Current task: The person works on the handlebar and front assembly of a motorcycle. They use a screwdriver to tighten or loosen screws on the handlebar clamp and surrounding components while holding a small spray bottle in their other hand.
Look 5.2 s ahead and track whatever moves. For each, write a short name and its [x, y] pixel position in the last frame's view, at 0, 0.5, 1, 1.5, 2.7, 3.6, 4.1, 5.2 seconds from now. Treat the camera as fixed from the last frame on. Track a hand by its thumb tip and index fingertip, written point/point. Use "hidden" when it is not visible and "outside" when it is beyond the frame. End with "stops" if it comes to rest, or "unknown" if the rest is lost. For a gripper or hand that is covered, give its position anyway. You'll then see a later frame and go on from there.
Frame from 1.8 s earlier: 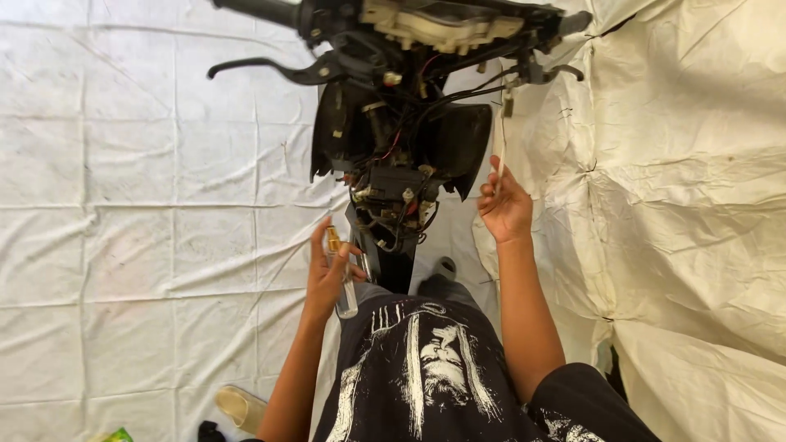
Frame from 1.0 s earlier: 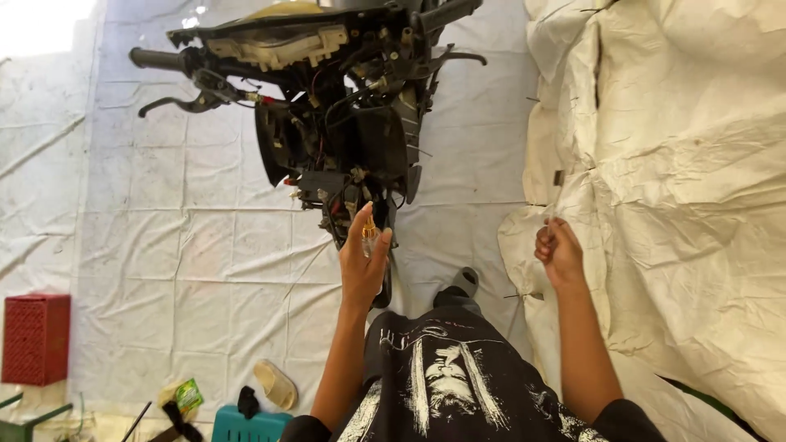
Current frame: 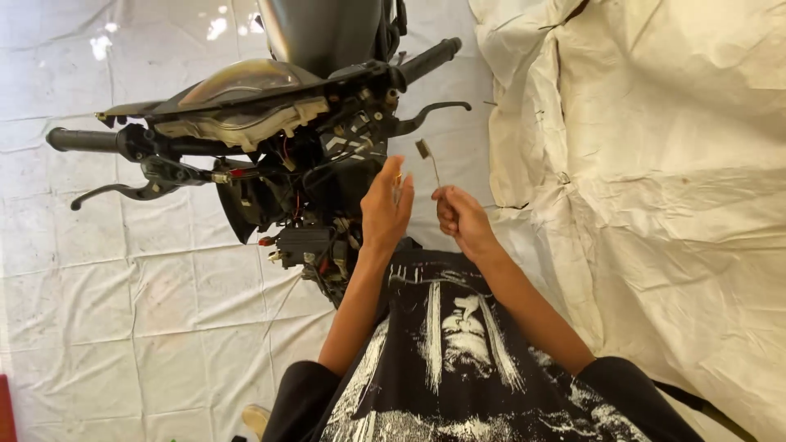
small clear spray bottle with gold cap: [398, 187] [391, 163] [391, 148] [390, 145] [370, 152] [345, 166] [313, 155] [324, 99]
white toothbrush: [434, 172] [420, 141] [418, 136] [413, 135] [393, 139] [405, 131] [399, 134] [403, 129]
left hand: [408, 177]/[398, 156] [403, 157]/[397, 130] [408, 141]/[403, 116] [407, 139]/[399, 114] [387, 146]/[371, 123] [365, 157]/[346, 140] [339, 142]/[310, 125] [345, 91]/[334, 58]
right hand: [448, 189]/[434, 193] [435, 157]/[426, 167] [433, 158]/[427, 168] [428, 154]/[420, 166] [416, 154]/[401, 164] [421, 148]/[413, 134] [418, 144]/[413, 136] [410, 146]/[412, 157]

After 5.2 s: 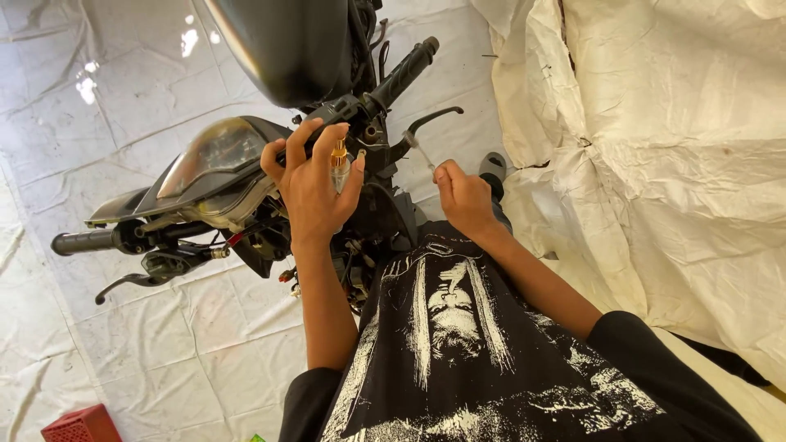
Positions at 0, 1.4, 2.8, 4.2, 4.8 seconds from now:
small clear spray bottle with gold cap: [340, 166] [339, 168] [384, 204] [385, 199] [390, 194]
white toothbrush: [424, 153] [438, 149] [399, 170] [426, 153] [431, 152]
left hand: [361, 151]/[345, 123] [357, 155]/[344, 126] [397, 193]/[383, 179] [401, 182]/[382, 171] [402, 182]/[385, 171]
right hand: [433, 173]/[435, 181] [443, 153]/[438, 165] [415, 184]/[416, 195] [434, 174]/[431, 187] [440, 169]/[439, 181]

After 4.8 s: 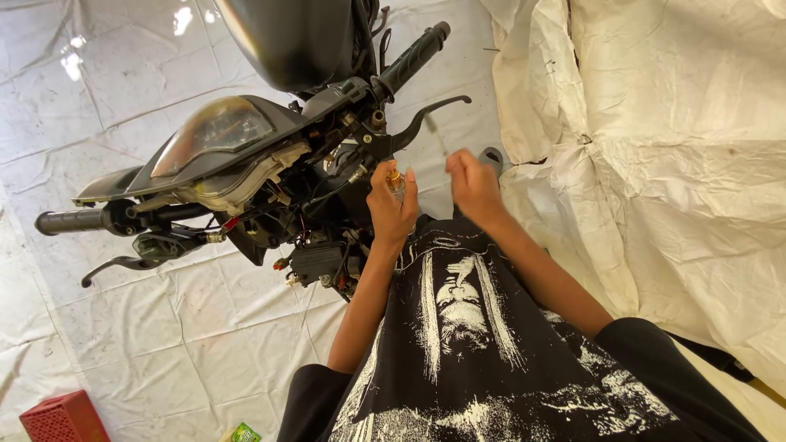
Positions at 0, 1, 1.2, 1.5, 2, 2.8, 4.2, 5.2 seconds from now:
small clear spray bottle with gold cap: [397, 184] [406, 170] [407, 171] [408, 176] [412, 180] [414, 179] [422, 188] [396, 193]
white toothbrush: [440, 142] [429, 159] [431, 159] [434, 165] [438, 165] [443, 175] [435, 176] [436, 145]
left hand: [409, 172]/[393, 160] [423, 162]/[404, 145] [426, 162]/[407, 145] [428, 165]/[411, 151] [432, 169]/[415, 158] [430, 170]/[418, 154] [439, 176]/[430, 169] [417, 182]/[402, 172]
right hand: [448, 159]/[447, 172] [448, 171]/[440, 193] [452, 173]/[445, 195] [456, 176]/[452, 198] [463, 178]/[457, 201] [465, 180]/[467, 206] [457, 185]/[454, 209] [449, 166]/[442, 172]

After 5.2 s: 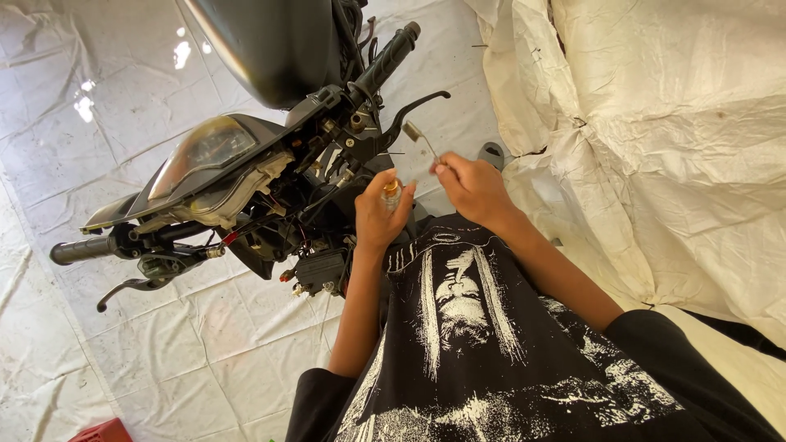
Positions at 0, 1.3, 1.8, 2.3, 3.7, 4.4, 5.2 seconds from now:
small clear spray bottle with gold cap: [391, 195] [338, 162] [340, 163] [343, 166] [333, 147] [334, 146] [340, 145]
white toothbrush: [426, 145] [442, 122] [404, 153] [429, 133] [398, 162] [432, 124] [395, 152]
left hand: [411, 183]/[395, 174] [365, 141]/[341, 123] [366, 143]/[341, 125] [369, 148]/[343, 133] [352, 123]/[328, 106] [350, 122]/[334, 109] [349, 124]/[339, 114]
right hand: [440, 165]/[435, 171] [445, 154]/[434, 135] [429, 167]/[417, 149] [433, 161]/[425, 143] [413, 171]/[410, 160] [434, 154]/[428, 136] [417, 166]/[402, 156]

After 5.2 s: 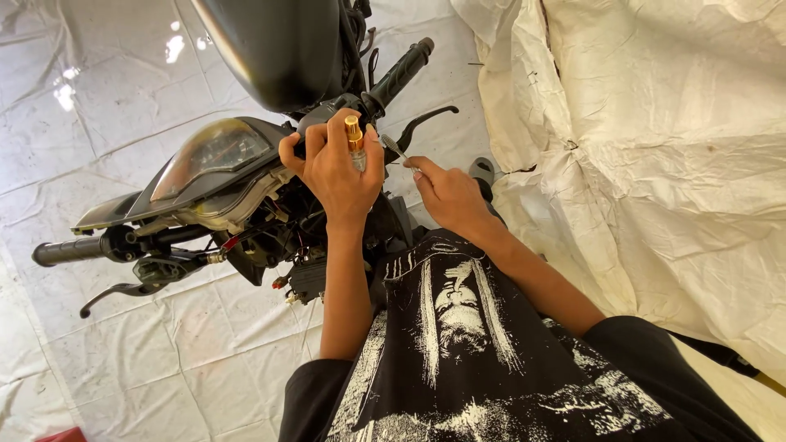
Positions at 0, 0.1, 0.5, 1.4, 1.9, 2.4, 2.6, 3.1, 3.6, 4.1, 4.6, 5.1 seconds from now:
small clear spray bottle with gold cap: [356, 145] [356, 150] [358, 150] [359, 155] [359, 155] [360, 153] [360, 154] [362, 161] [364, 138] [369, 137] [375, 141] [388, 173]
white toothbrush: [403, 156] [428, 137] [448, 115] [435, 137] [425, 146] [452, 131] [419, 146] [436, 143] [427, 168] [444, 140] [462, 113] [453, 132]
left hand: [367, 125]/[358, 114] [366, 127]/[359, 117] [370, 131]/[360, 117] [371, 134]/[365, 122] [376, 131]/[368, 123] [377, 131]/[370, 122] [377, 132]/[370, 122] [383, 138]/[374, 125] [374, 140]/[360, 124] [372, 136]/[356, 129] [377, 137]/[363, 128] [411, 153]/[368, 151]
right hand: [425, 172]/[409, 161] [442, 157]/[430, 146] [460, 126]/[465, 131] [439, 157]/[435, 153] [435, 163]/[430, 167] [453, 148]/[445, 158] [432, 159]/[423, 164] [443, 175]/[429, 180] [431, 173]/[431, 186] [419, 171]/[419, 177] [463, 145]/[465, 154] [472, 141]/[488, 151]

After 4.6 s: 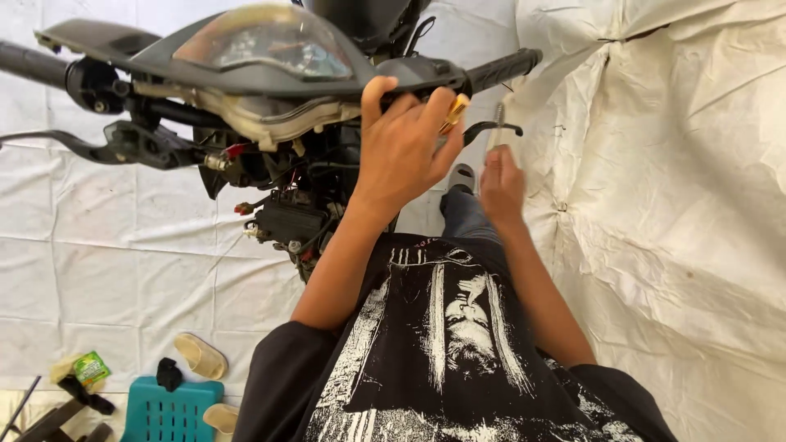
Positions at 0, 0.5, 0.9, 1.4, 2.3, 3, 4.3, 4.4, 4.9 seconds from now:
small clear spray bottle with gold cap: [452, 117] [441, 154] [445, 176] [430, 159] [426, 212] [389, 176] [383, 186] stops
white toothbrush: [499, 129] [486, 142] [462, 122] [480, 107] [424, 86] [403, 44] [404, 50] [400, 74] [399, 78]
left hand: [455, 113]/[449, 97] [471, 146]/[433, 121] [458, 153]/[436, 134] [436, 136]/[421, 119] [438, 210]/[418, 195] [407, 169]/[396, 161] [403, 177]/[392, 170] stops
right hand: [485, 158]/[480, 167] [500, 160]/[504, 175] [491, 132]/[484, 149] [504, 121]/[491, 134] [423, 56]/[421, 55] [405, 7]/[403, 4] [404, 23]/[405, 15] [399, 52]/[400, 41] [398, 58]/[402, 47]

